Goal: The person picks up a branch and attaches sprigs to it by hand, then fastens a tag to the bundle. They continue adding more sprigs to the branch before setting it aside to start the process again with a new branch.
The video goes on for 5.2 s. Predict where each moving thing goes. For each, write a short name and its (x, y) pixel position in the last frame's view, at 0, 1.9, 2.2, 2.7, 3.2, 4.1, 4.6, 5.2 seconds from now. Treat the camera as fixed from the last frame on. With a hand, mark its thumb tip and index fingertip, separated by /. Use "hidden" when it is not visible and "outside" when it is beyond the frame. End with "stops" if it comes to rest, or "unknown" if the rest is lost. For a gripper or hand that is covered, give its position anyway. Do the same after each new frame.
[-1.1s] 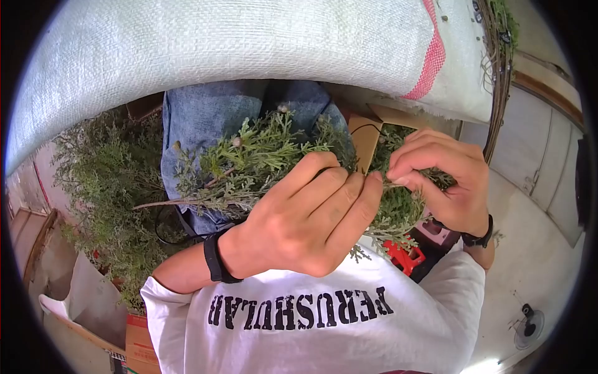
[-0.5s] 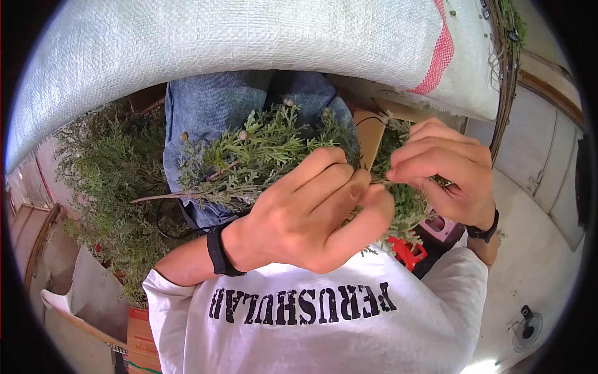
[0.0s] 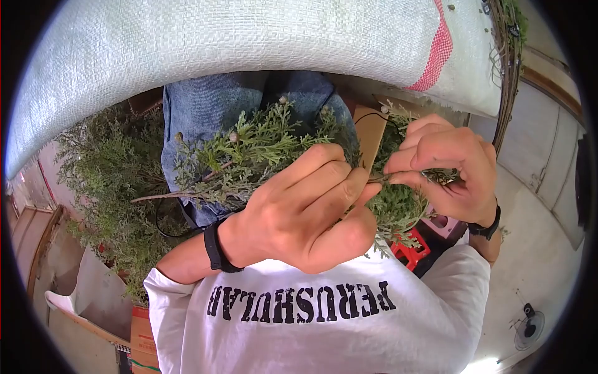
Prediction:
full leafy cypress branch with berries: (262, 161) (94, 323) (88, 260) hidden hidden hidden hidden hidden
forked brown branch with black tag: hidden hidden hidden hidden hidden hidden (515, 43) (556, 70)
left hand: (371, 186)/(342, 212) (92, 339)/(89, 341) (89, 280)/(87, 280) (117, 242)/(114, 240) (123, 236)/(122, 237) outside unknown
right hand: (397, 170)/(421, 153) (96, 25)/outside (112, 22)/outside (130, 20)/(112, 2) outside (532, 104)/(535, 98) (519, 89)/(522, 88) (561, 100)/(559, 95)

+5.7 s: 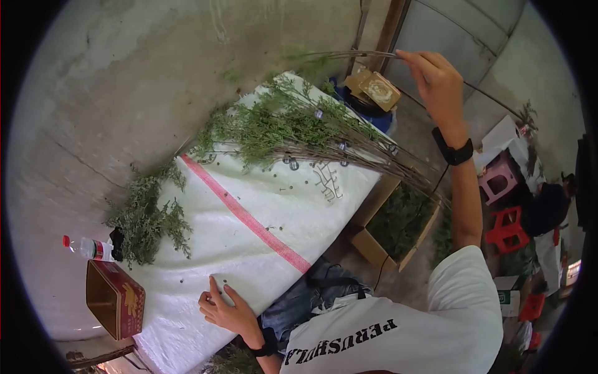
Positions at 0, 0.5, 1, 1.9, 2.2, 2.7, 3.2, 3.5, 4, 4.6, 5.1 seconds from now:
forked brown branch with black tag: (388, 55) (358, 13) (195, 145) (154, 255) (134, 253) (133, 252) (141, 243) (143, 246) (156, 251) (177, 248) (182, 248)
grey-green cypress sprig: hidden hidden hidden hidden hidden hidden hidden (158, 174) (174, 213) (186, 230) (189, 231)
left hand: (224, 290)/(210, 280) (225, 292)/(210, 283) (225, 294)/(209, 285) (169, 283)/(184, 273) (143, 270)/(155, 259) (145, 267)/(153, 253) (156, 258)/(161, 249) (158, 259)/(164, 253) (169, 264)/(175, 254) (189, 259)/(191, 252) (191, 259)/(195, 252)
right hand: (412, 63)/(404, 52) (394, 20)/(383, 8) (262, 194)/(254, 185) (186, 267)/(174, 259) (172, 214)/(157, 208) (208, 222)/(200, 213) (172, 233)/(151, 220) (167, 200)/(152, 179) (176, 217)/(164, 204) (188, 243)/(179, 221) (192, 247)/(185, 235)

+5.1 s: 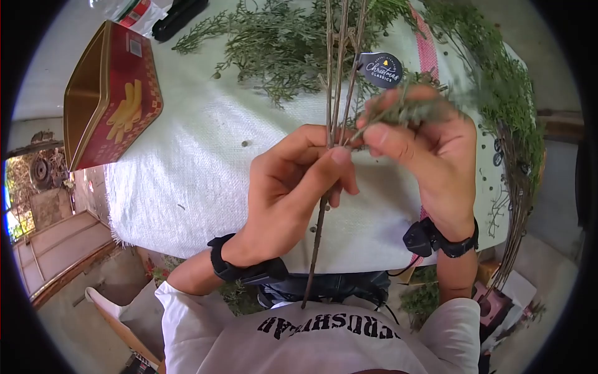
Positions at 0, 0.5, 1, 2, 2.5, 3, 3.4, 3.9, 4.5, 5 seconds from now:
forked brown branch with black tag: (336, 112) (339, 117) (338, 120) (347, 125) (345, 126) (310, 78) (307, 94) (320, 110) (358, 133) (346, 134)
grey-green cypress sprig: (406, 110) (399, 97) (389, 97) (381, 106) (381, 107) (387, 115) (398, 124) (418, 166) (416, 210) (405, 198)
grey-green cypress sprig: hidden hidden hidden hidden hidden hidden hidden (420, 86) (411, 102) (389, 93)
left hand: (341, 154)/(354, 144) (341, 153)/(359, 138) (342, 152)/(356, 148) (342, 151)/(346, 145) (343, 153)/(339, 148) (297, 125)/(310, 131) (320, 137)/(317, 127) (336, 165)/(325, 137) (343, 182)/(346, 165) (340, 177)/(348, 160)
right hand: (378, 142)/(380, 101) (378, 123)/(377, 90) (367, 131)/(371, 84) (369, 144)/(367, 91) (366, 149)/(362, 99) (434, 105)/(429, 79) (380, 149)/(381, 116) (414, 138)/(427, 102) (402, 162)/(411, 61) (383, 162)/(395, 74)

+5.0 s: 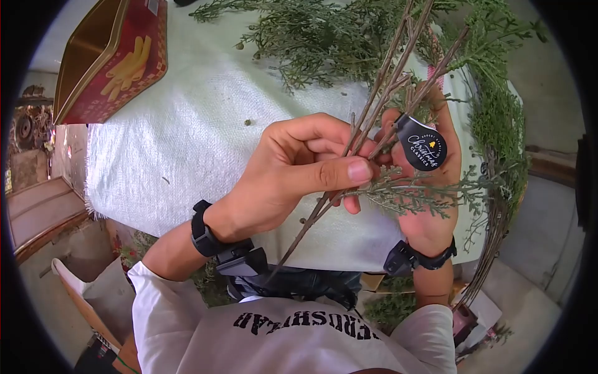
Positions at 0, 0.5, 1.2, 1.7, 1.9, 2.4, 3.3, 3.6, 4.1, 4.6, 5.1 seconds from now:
forked brown branch with black tag: (369, 126) (367, 114) (369, 111) (375, 131) (368, 127) (365, 121) (277, 71) (259, 58) (231, 75) (208, 97) (207, 93)
grey-green cypress sprig: (416, 194) (413, 185) (412, 186) (425, 211) (418, 206) (417, 204) hidden hidden (333, 150) (321, 202) (295, 162)
grey-green cypress sprig: (411, 98) (407, 87) (406, 92) (411, 118) (407, 115) (408, 112) hidden hidden (353, 93) (345, 111) hidden
left hand: (358, 165)/(366, 151) (355, 159)/(362, 145) (354, 159)/(354, 149) (358, 173)/(358, 162) (353, 172)/(356, 161) (351, 168)/(350, 157) (252, 93)/(308, 79) (230, 84)/(294, 79) (228, 91)/(261, 117) (188, 113)/(253, 112) (197, 92)/(255, 75)
right hand: (400, 157)/(414, 83) (410, 159)/(417, 95) (405, 154)/(418, 102) (397, 162)/(415, 95) (402, 165)/(406, 98) (381, 158)/(382, 113) (408, 128)/(410, 115) (459, 139)/(452, 132) (562, 154)/(559, 141) (475, 129)/(424, 132) (432, 187)/(427, 177)

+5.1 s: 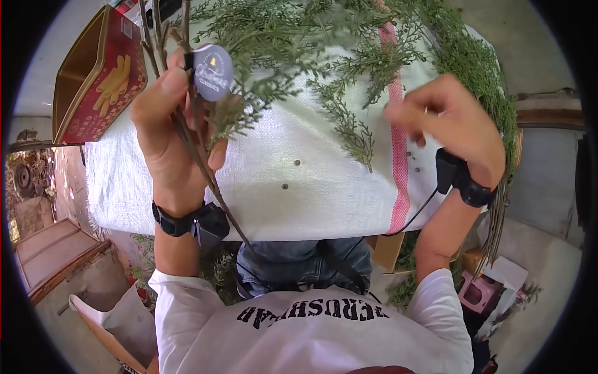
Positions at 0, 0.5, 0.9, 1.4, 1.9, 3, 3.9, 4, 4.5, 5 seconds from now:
forked brown branch with black tag: (168, 65) (254, 66) (293, 80) (303, 88) (300, 87) (300, 92) (260, 56) (283, 61) (314, 70) (329, 104)
grey-green cypress sprig: (245, 108) (299, 122) (313, 134) (318, 136) (319, 132) (314, 136) hidden hidden hidden hidden
grey-green cypress sprig: hidden (463, 46) (458, 79) (406, 95) (396, 93) (390, 112) (404, 115) (387, 142) (405, 158) (382, 168)
grey-green cypress sprig: hidden hidden hidden hidden hidden hidden hidden (389, 75) (482, 39) (536, 67)
left hand: (160, 64)/(201, 48) (270, 94)/(271, 89) (305, 111)/(301, 112) (310, 115)/(311, 115) (307, 108)/(309, 110) (310, 107)/(317, 105) (272, 80)/(291, 84) (293, 98)/(307, 103) (321, 119)/(327, 126) (340, 141)/(337, 141)
right hand: (393, 114)/(391, 113) (441, 67)/(431, 43) (438, 87)/(424, 37) (349, 95)/(369, 63) (345, 99)/(366, 64) (340, 105)/(353, 81) (393, 87)/(414, 93) (380, 87)/(399, 89) (490, 52)/(464, 24) (522, 65)/(514, 34)

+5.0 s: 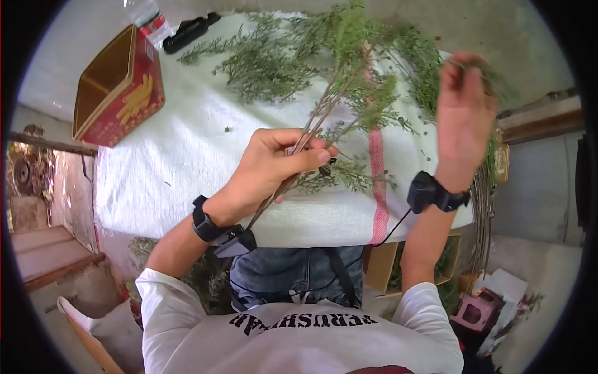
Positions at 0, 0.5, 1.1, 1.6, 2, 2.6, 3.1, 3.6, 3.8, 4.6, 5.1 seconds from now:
forked brown branch with black tag: (313, 126) (303, 132) (308, 136) (308, 138) (310, 147) (304, 145) (306, 147) (303, 143) (303, 146) (344, 101) (347, 108)
grey-green cypress sprig: hidden (305, 173) (307, 177) (304, 182) (307, 184) (299, 182) (301, 182) (298, 180) (297, 184) hidden hidden
grey-green cypress sprig: (355, 175) (335, 168) (333, 168) (330, 167) (329, 171) (320, 165) (317, 168) (318, 161) (317, 165) hidden hidden
grey-green cypress sprig: (478, 73) (355, 101) (354, 104) (356, 110) (365, 117) (356, 114) (355, 115) (349, 109) (350, 111) (399, 105) hidden
left hand: (321, 154)/(319, 155) (317, 146)/(319, 151) (312, 155)/(318, 152) (314, 157)/(317, 154) (318, 161)/(317, 157) (309, 159)/(308, 155) (309, 161)/(305, 158) (310, 159)/(304, 157) (308, 165)/(300, 161) (303, 111)/(314, 133) (304, 144)/(337, 168)
right hand: (463, 75)/(458, 51) (332, 123)/(336, 102) (331, 130)/(334, 104) (327, 139)/(333, 117) (337, 156)/(335, 136) (330, 154)/(327, 133) (328, 158)/(326, 133) (329, 143)/(330, 111) (326, 150)/(325, 120) (348, 116)/(363, 100) (416, 78)/(410, 51)

